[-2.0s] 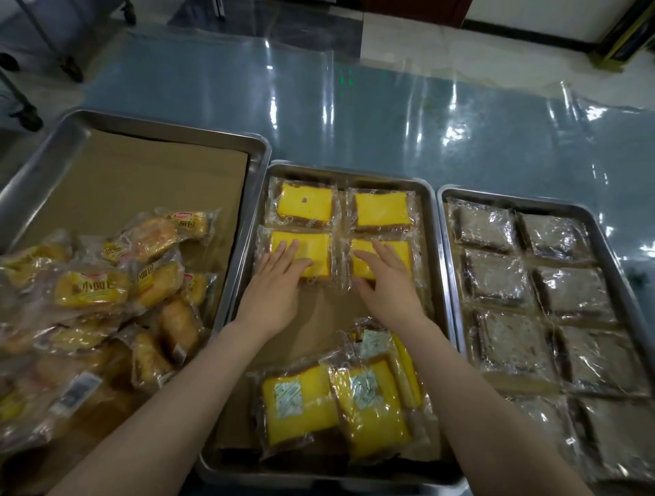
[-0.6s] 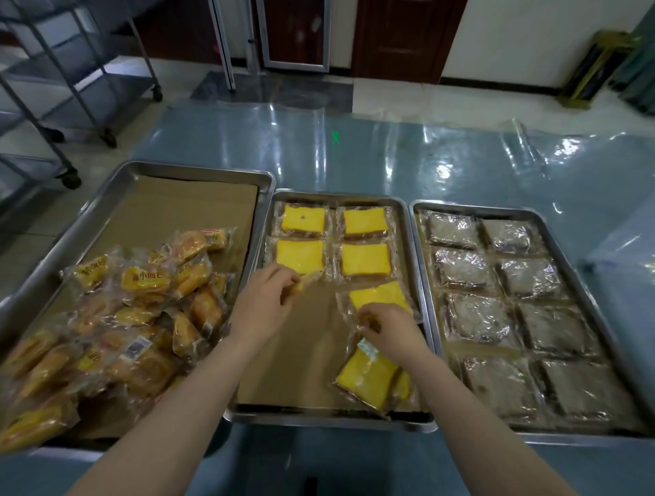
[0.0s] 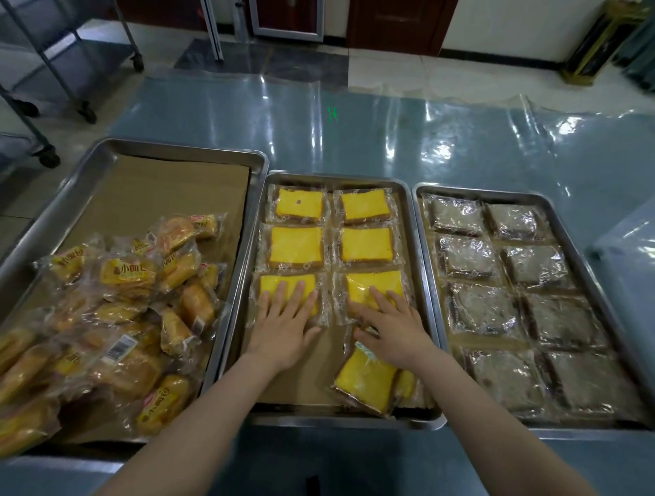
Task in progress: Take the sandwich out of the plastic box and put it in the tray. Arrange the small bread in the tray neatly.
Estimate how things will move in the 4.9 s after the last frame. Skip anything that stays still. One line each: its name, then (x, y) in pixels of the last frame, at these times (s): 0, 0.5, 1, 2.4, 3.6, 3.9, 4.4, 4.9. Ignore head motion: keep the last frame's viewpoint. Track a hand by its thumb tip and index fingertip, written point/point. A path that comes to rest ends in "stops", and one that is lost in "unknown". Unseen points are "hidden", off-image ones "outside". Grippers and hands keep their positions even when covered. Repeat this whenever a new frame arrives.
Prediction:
wrapped yellow sandwich: (366, 378) (366, 378) (363, 373) (295, 370) (301, 367) stops
wrapped yellow sandwich: (406, 384) (406, 384) (406, 384) (384, 368) (382, 377) stops
left hand: (320, 323)/(314, 285) (313, 325)/(306, 287) (338, 386)/(333, 367) (323, 399)/(318, 352) (331, 356)/(316, 301) (274, 341)/(257, 283) outside outside
right hand: (355, 329)/(350, 298) (352, 321)/(359, 286) (382, 353)/(385, 326) (364, 374)/(367, 329) (350, 329)/(360, 285) (293, 320)/(296, 275) (41, 345)/(54, 311) (133, 284)/(119, 252)

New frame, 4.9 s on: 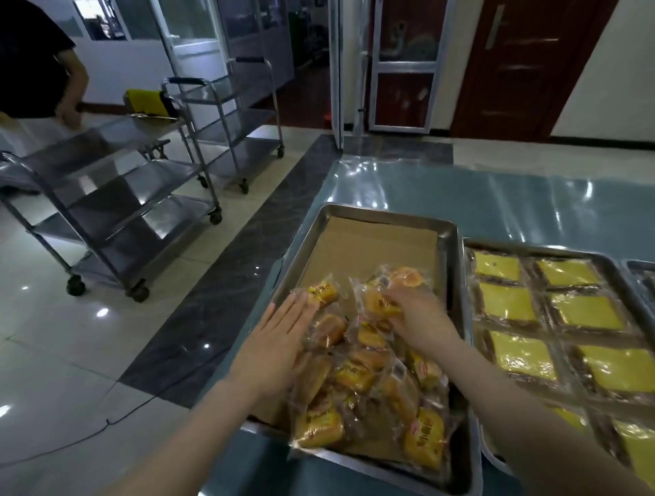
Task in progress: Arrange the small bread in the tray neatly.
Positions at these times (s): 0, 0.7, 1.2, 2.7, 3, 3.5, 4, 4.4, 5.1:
small wrapped bread: (381, 302) (337, 255) (338, 228) (342, 222) stops
small wrapped bread: (323, 292) (323, 292) (323, 292) (323, 289) (326, 289) (324, 265) (333, 259) (331, 256) (334, 242)
small wrapped bread: (381, 304) (381, 304) (381, 304) (378, 274) (382, 265) (392, 254) (391, 252) (384, 235) (375, 228)
left hand: (315, 343)/(314, 294) (319, 257)/(317, 249) (318, 228)/(315, 222) (335, 282)/(333, 264) (337, 294)/(336, 262) (343, 274)/(347, 255) (345, 272)/(354, 252) (335, 270)/(336, 255) (341, 261)/(339, 235)
right hand: (391, 316)/(380, 288) (326, 260)/(342, 234) (351, 227)/(354, 227) (384, 264)/(389, 244) (372, 261)/(383, 251) (377, 251)/(389, 235) (387, 252)/(384, 241) (368, 252)/(371, 230) (366, 236)/(374, 219)

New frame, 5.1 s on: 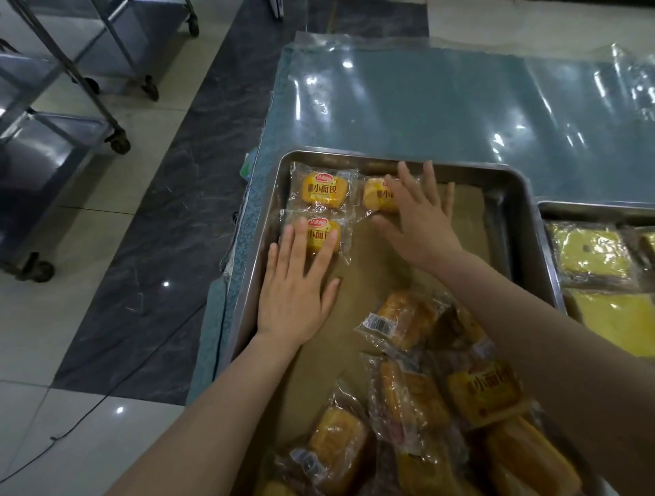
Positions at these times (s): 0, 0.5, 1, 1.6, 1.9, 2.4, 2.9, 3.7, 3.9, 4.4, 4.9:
small wrapped bread: (405, 319) (395, 303) (420, 270) (419, 277) (432, 264) (471, 221) (470, 210) stops
small wrapped bread: (470, 322) (470, 322) (470, 322) (470, 322) (470, 322) (470, 322) (470, 322) (400, 263) (390, 253) (383, 242) (383, 242)
small wrapped bread: (486, 390) (486, 390) (486, 390) (486, 390) (486, 390) (486, 390) (486, 390) (486, 390) (486, 390) (486, 390) (482, 369)
small wrapped bread: (412, 399) (412, 399) (412, 399) (412, 399) (412, 399) (412, 399) (412, 399) (412, 399) (412, 399) (412, 399) (424, 415)
left hand: (337, 276)/(327, 228) (344, 289)/(349, 249) (341, 286)/(347, 250) (341, 287)/(348, 253) (341, 287)/(348, 250) (342, 285)/(349, 249) (340, 295)/(351, 263) (339, 336)/(333, 285) (339, 334)/(334, 284) (336, 337)/(332, 286) (420, 378)/(394, 406)
right hand: (373, 216)/(382, 178) (407, 318)/(387, 283) (431, 261)/(435, 226) (411, 304)/(403, 255) (415, 283)/(432, 238) (434, 250)/(447, 214) (472, 285)/(459, 269) (419, 283)/(383, 246) (370, 300)/(369, 239) (409, 286)/(389, 250) (468, 360)/(465, 324)

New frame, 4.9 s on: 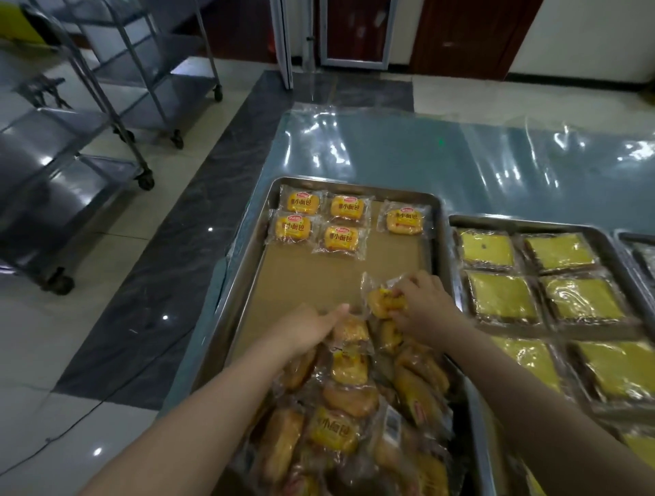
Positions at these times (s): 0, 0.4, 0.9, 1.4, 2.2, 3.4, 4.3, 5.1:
small wrapped bread: (387, 301) (400, 272) (407, 248) stops
small wrapped bread: (350, 330) (334, 292) (321, 286) (346, 277) (303, 291) (291, 258) stops
small wrapped bread: (349, 366) (349, 366) (349, 366) (349, 366) (349, 366) (353, 299) (337, 296) (342, 276)
small wrapped bread: (299, 366) (299, 366) (299, 366) (299, 366) (299, 366) (286, 358) stops
left hand: (348, 305)/(335, 334) (322, 303)/(322, 282) (303, 285)/(314, 267) (326, 275)/(341, 267) (297, 311)/(306, 306) (294, 381)/(281, 320) (293, 382)/(277, 326) (291, 380)/(273, 328)
right hand: (389, 309)/(390, 287) (395, 284)/(386, 251) (379, 272)/(392, 233) (367, 274)/(364, 247) (319, 302)/(320, 282) (356, 318)/(377, 294) (325, 330)/(327, 280) (319, 312)/(339, 263)

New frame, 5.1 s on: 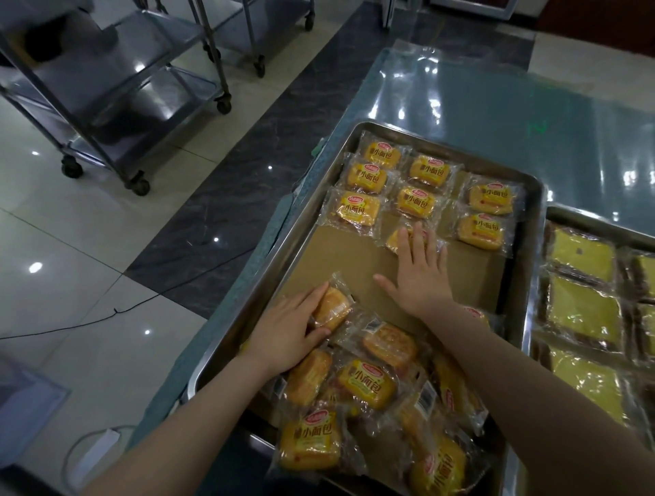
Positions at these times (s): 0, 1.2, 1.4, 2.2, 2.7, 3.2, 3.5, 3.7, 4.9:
small wrapped bread: (332, 308) (363, 264) (445, 261) (476, 267) stops
small wrapped bread: (474, 318) (474, 318) (474, 318) (474, 318) (455, 331) (445, 322) (465, 315) stops
small wrapped bread: (277, 341) (277, 341) (278, 340) (282, 338) (285, 336) (286, 323) (332, 290) (346, 291) (346, 281)
left hand: (332, 326)/(326, 274) (321, 244)/(333, 252) (341, 263)/(342, 255) (348, 320)/(346, 266) (314, 331)/(322, 305) (298, 295)/(300, 300) (318, 252)/(335, 241) (343, 248)/(358, 233) (355, 293)/(343, 259)
right hand: (373, 272)/(406, 227) (383, 264)/(377, 256) (453, 257)/(474, 255) (433, 287)/(459, 250) (457, 342)/(465, 315) (453, 330)/(440, 303) (400, 299)/(409, 272) (353, 289)/(358, 277) (379, 297)/(373, 277)

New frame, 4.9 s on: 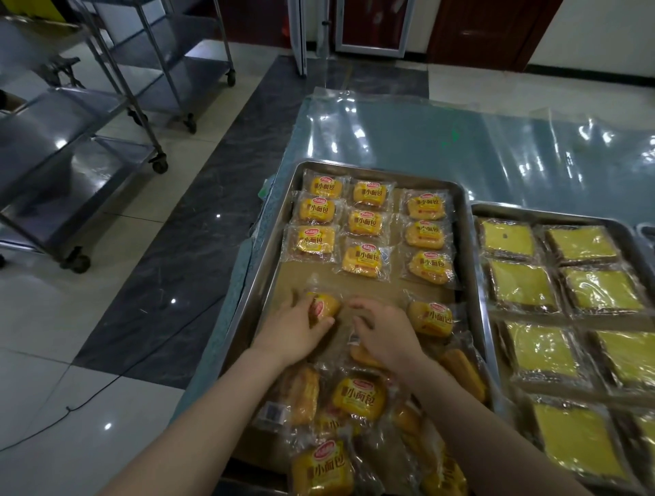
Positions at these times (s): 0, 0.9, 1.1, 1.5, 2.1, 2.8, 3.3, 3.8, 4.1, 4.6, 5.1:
small wrapped bread: (430, 318) (430, 318) (430, 318) (430, 318) (430, 318) (430, 318) (430, 318) (426, 311) (427, 306) stops
small wrapped bread: (320, 308) (309, 284) (309, 286) (307, 286) (304, 279) (302, 274) stops
small wrapped bread: (366, 351) (369, 316) (369, 313) (361, 313) (365, 312) (358, 291) (355, 280) (362, 286) stops
left hand: (331, 317)/(312, 288) (332, 313)/(333, 274) (326, 319)/(330, 280) (324, 323)/(328, 280) (328, 311)/(322, 270) (323, 298)/(318, 264) (335, 273)/(328, 245) (337, 290)/(323, 254) (344, 298)/(329, 260) (330, 340)/(317, 291) (307, 432)/(290, 361)
right hand: (354, 315)/(344, 298) (363, 334)/(345, 303) (368, 337)/(350, 299) (379, 289)/(376, 267) (349, 332)/(351, 313) (349, 300)/(354, 277) (342, 268)/(357, 240) (420, 303)/(429, 275) (402, 321)/(425, 280) (405, 342)/(403, 314) (343, 419)/(370, 397)

